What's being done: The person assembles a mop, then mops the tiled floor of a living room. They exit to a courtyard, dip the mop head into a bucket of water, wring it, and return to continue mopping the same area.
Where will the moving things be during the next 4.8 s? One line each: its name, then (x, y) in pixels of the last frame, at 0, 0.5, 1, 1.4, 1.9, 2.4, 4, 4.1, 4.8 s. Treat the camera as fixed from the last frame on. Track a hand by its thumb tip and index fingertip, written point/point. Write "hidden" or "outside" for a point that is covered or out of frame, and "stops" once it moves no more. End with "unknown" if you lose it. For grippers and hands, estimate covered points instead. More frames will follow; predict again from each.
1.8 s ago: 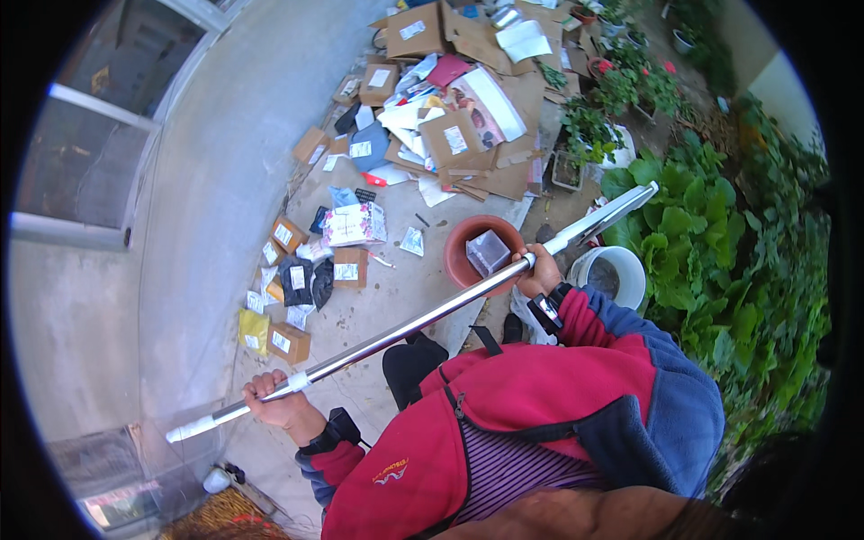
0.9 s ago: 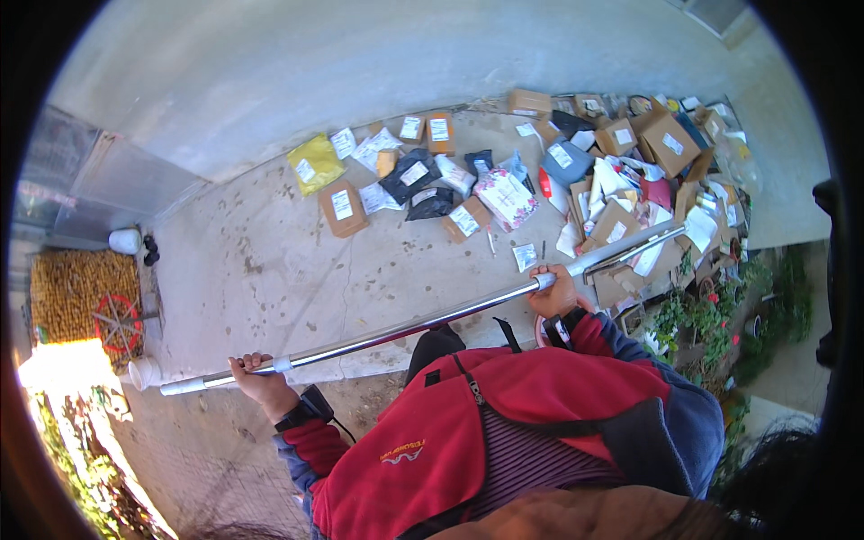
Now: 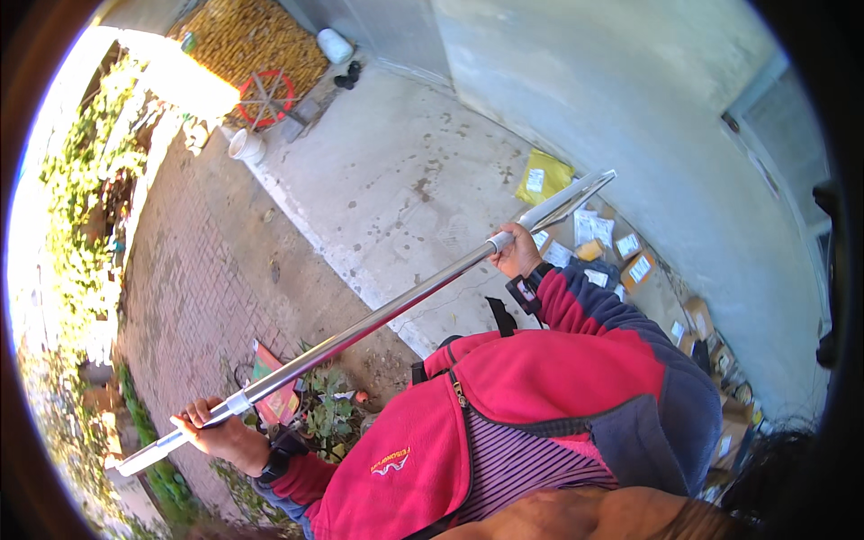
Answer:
flat mop with silver and white handle: (412, 297) (289, 234) (259, 144) (281, 50) outside outside outside outside outside
gray door covered with plastic sheeting: (405, 34) (405, 34) (405, 34) (405, 34) (405, 34) outside (275, 54) (278, 51) hidden
left hand: (174, 415)/(192, 421) (191, 313)/(206, 316) (218, 141)/(221, 152) (274, 33)/(273, 39) (330, 9)/(331, 5) outside (311, 44)/(312, 39) (313, 42)/(314, 37) outside
right hand: (503, 226)/(499, 229) (324, 205)/(320, 219) (286, 137)/(281, 148) (303, 49)/(294, 58) outside outside outside outside outside

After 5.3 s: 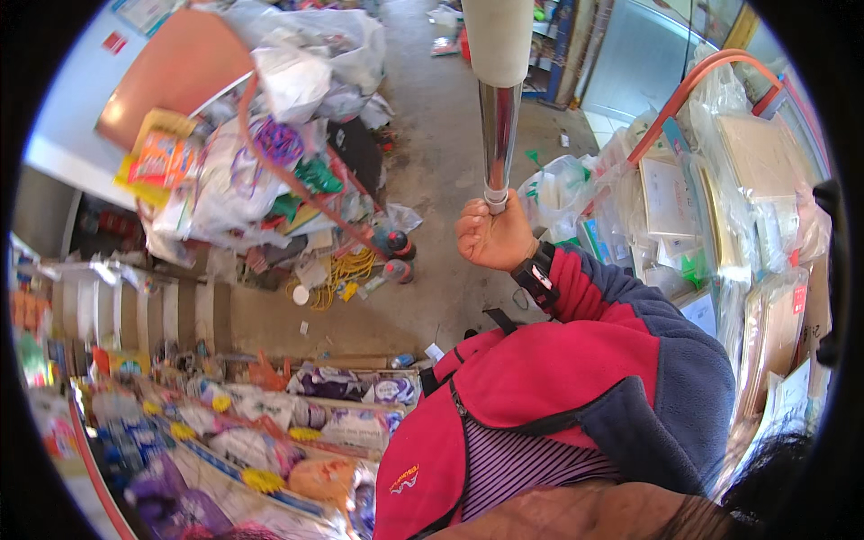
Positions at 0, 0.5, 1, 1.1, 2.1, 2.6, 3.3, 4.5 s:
flat mop with silver and white handle: (497, 193) (495, 55) outside outside (620, 34) (647, 55) (683, 96) (668, 79)
left hand: (393, 432)/(386, 423) (391, 168)/(389, 160) outside outside outside (636, 7)/(633, 8) (667, 46)/(670, 44) (655, 21)/(655, 22)
right hand: (501, 188)/(491, 204) (504, 57)/(495, 61) (517, 28)/(505, 26) (529, 26)/(516, 22) (621, 66)/(616, 66) (640, 79)/(638, 80) (676, 113)/(672, 112) (655, 101)/(651, 98)

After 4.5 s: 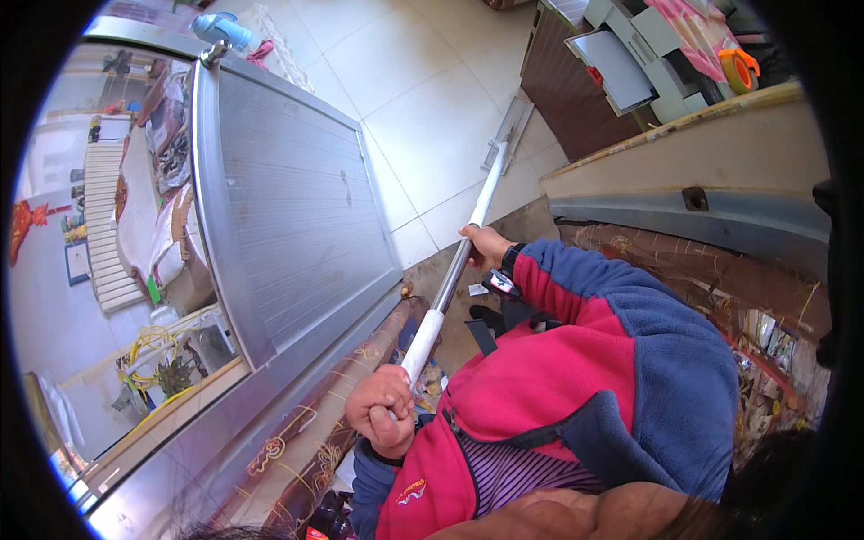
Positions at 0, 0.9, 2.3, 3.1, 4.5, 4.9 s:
flat mop with silver and white handle: (466, 247) (472, 202) (473, 240) (456, 247) (436, 333) (444, 326)
left hand: (382, 399)/(388, 400) (451, 347)/(445, 354) (436, 431)/(431, 425) (405, 421)/(404, 425) (390, 493)/(387, 498) (402, 496)/(392, 501)
right hand: (460, 230)/(463, 243) (462, 183)/(466, 201) (467, 223)/(467, 242) (450, 230)/(451, 247) (436, 298)/(439, 305) (447, 289)/(449, 299)

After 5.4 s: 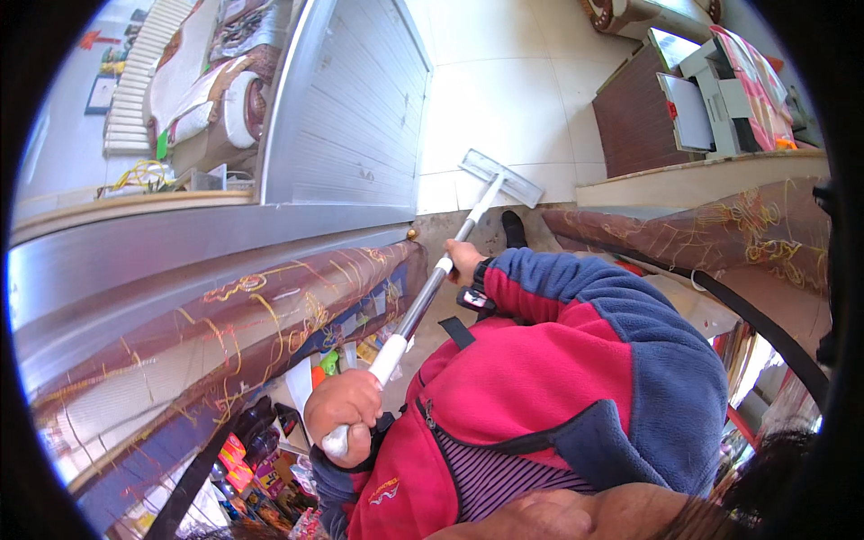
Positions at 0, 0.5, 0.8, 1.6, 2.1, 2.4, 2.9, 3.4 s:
flat mop with silver and white handle: (445, 263) (433, 263) (459, 162) (441, 165) (435, 290) (443, 344) (446, 397) (450, 409)
left hand: (370, 420)/(364, 421) (396, 438)/(381, 440) (445, 299)/(440, 296) (444, 283)/(431, 289) (441, 436)/(435, 443) (438, 483)/(435, 489) outside outside
right hand: (445, 243)/(443, 252) (425, 243)/(426, 250) (451, 157)/(450, 163) (435, 166)/(437, 175) (427, 262)/(434, 273) (435, 306)/(443, 318) (436, 341)/(442, 355) (451, 329)/(452, 348)

